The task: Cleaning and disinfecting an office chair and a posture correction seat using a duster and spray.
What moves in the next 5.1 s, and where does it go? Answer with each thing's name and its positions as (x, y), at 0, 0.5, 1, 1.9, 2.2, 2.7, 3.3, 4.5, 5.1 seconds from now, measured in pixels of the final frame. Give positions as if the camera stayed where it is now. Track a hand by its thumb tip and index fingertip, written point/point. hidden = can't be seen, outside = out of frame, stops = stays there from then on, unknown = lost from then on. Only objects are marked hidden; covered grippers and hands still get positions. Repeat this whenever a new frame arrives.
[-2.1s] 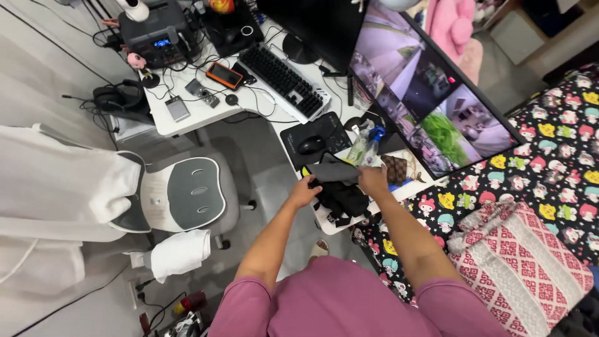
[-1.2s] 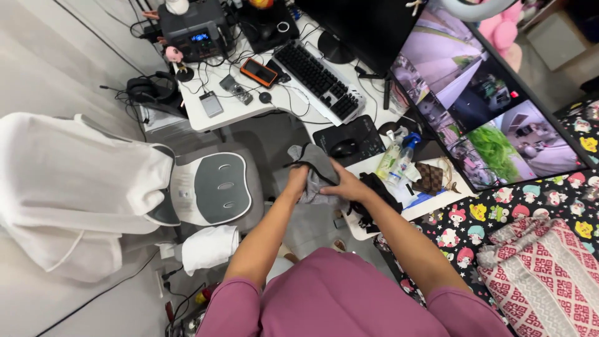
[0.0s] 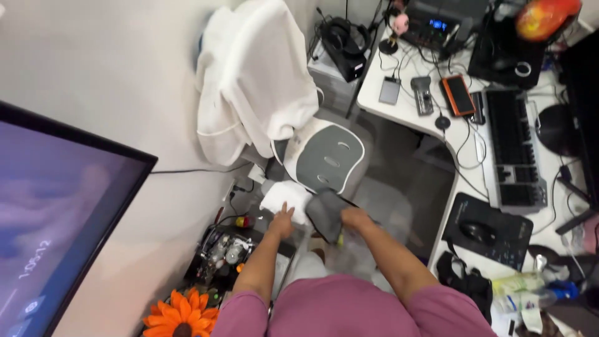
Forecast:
gray and yellow microfiber cloth: (328, 213) (352, 125) (458, 239) (493, 210) (493, 210) (493, 210) (493, 210) (493, 210) hidden
black chest bag with straps: (465, 283) (465, 283) (465, 283) (456, 254) (473, 242) (470, 202) (361, 173) (322, 237) (243, 278)
left hand: (292, 226)/(293, 207) (323, 167)/(329, 172) (432, 207)/(430, 201) (447, 254)/(443, 242) (457, 241)/(444, 218) (480, 219)/(483, 208) (355, 165)/(361, 162) (322, 246)/(321, 233) outside
right hand: (344, 222)/(345, 218) (374, 175)/(372, 155) (519, 254)/(508, 234) (449, 279)/(479, 256) (460, 260)/(500, 248) (452, 258)/(468, 239) (490, 262)/(499, 251) (343, 253)/(345, 228) (241, 275)/(236, 266)

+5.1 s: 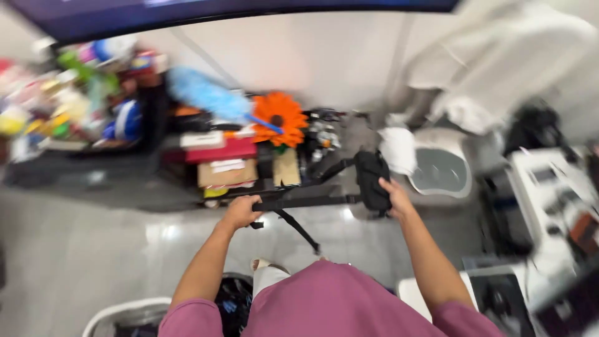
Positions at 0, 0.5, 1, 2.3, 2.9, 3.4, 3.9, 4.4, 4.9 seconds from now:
black chest bag with straps: (373, 181) (222, 192) (105, 227) outside outside outside outside outside outside
left hand: (264, 214)/(258, 210) (108, 267)/(89, 258) outside outside outside outside outside unknown
right hand: (381, 177)/(376, 172) (231, 197)/(220, 185) (150, 212)/(155, 205) outside outside outside outside unknown

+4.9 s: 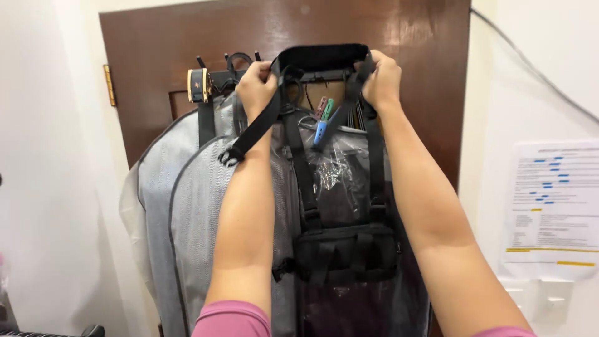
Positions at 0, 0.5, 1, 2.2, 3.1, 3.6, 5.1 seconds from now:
black chest bag with straps: (345, 253) (335, 247) (336, 212) hidden hidden hidden hidden
left hand: (275, 63)/(271, 59) (278, 83)/(270, 76) (308, 192)/(290, 162) outside unknown
right hand: (362, 65)/(357, 59) (359, 85)/(361, 57) (351, 178)/(360, 144) outside unknown

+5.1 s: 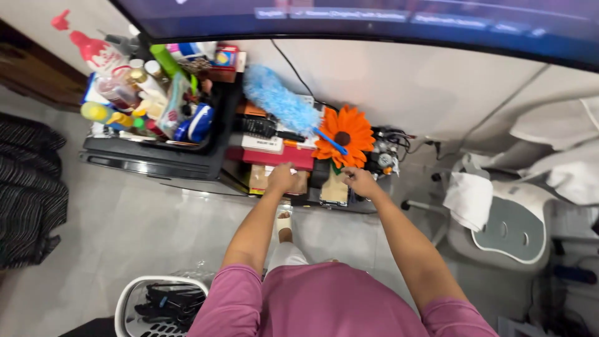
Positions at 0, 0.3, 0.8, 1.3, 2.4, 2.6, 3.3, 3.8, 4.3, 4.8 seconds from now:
fluffy blue duster: (281, 101) (281, 101) (294, 106) (421, 175) outside outside outside outside outside outside
left hand: (300, 176)/(297, 168) (282, 169)/(272, 154) (288, 164)/(281, 146) (345, 194)/(348, 190) outside outside outside outside (458, 283)/(460, 277) (516, 182)/(521, 172)
right hand: (342, 180)/(343, 170) (339, 152)/(346, 140) (336, 148)/(341, 143) (390, 245)/(392, 247) outside outside outside outside outside (527, 280)/(529, 279)

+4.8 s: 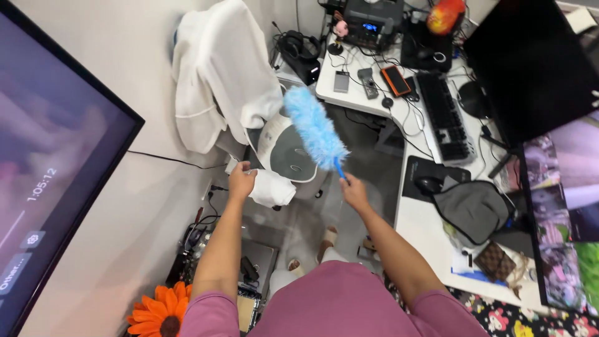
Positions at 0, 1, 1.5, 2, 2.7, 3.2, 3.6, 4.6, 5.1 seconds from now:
fluffy blue duster: (314, 128) (332, 66) (347, 66) (346, 60) stops
large white towel: (225, 75) (224, 89) (226, 86) (230, 80) (281, 139) (337, 150) (342, 160) (282, 159) (244, 286)
small white cloth: (271, 188) (271, 188) (271, 188) (271, 188) (271, 188) (276, 184) (281, 182) (268, 206) outside
left hand: (256, 171)/(248, 164) (236, 107)/(221, 114) (256, 102)/(241, 103) (239, 88)/(232, 86) (282, 171)/(278, 172) (284, 190)/(270, 196) (272, 182)/(248, 171) (262, 208)/(246, 211) outside
right hand: (339, 179)/(338, 174) (360, 110)/(362, 105) (371, 107)/(378, 99) (307, 84)/(312, 65) (325, 132)/(311, 127) (327, 125)/(328, 127) (351, 145)/(349, 146) (318, 161)/(310, 159) (243, 321)/(246, 317)

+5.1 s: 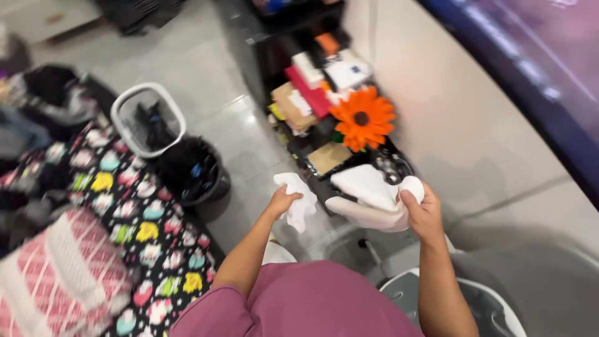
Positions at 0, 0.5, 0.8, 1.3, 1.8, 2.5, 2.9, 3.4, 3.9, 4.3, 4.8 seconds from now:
large white towel: (373, 198) (277, 173) (239, 132) (202, 74) (185, 64) (132, 126) (132, 129) (126, 61) (122, 50) (122, 78) (122, 78)
small white cloth: (297, 198) (235, 191) (208, 162) (131, 68) (114, 51) hidden hidden hidden hidden hidden hidden
left hand: (303, 197)/(294, 187) (235, 188)/(231, 184) (209, 160)/(206, 157) (139, 80)/(133, 80) (199, 86)/(185, 79) (134, 132)/(124, 130) (146, 139)/(127, 146) (162, 150)/(159, 156) (167, 149)/(165, 155) (164, 163)/(162, 170) (178, 267)/(176, 276)
right hand: (404, 192)/(399, 194) (284, 150)/(288, 153) (241, 115)/(246, 115) (204, 71)/(206, 73) (175, 57)/(176, 59) (142, 128)/(109, 102) (128, 120)/(119, 116) (128, 62)/(121, 52) (126, 20)/(135, 20) (137, 91)/(135, 92) (160, 269)/(161, 272)

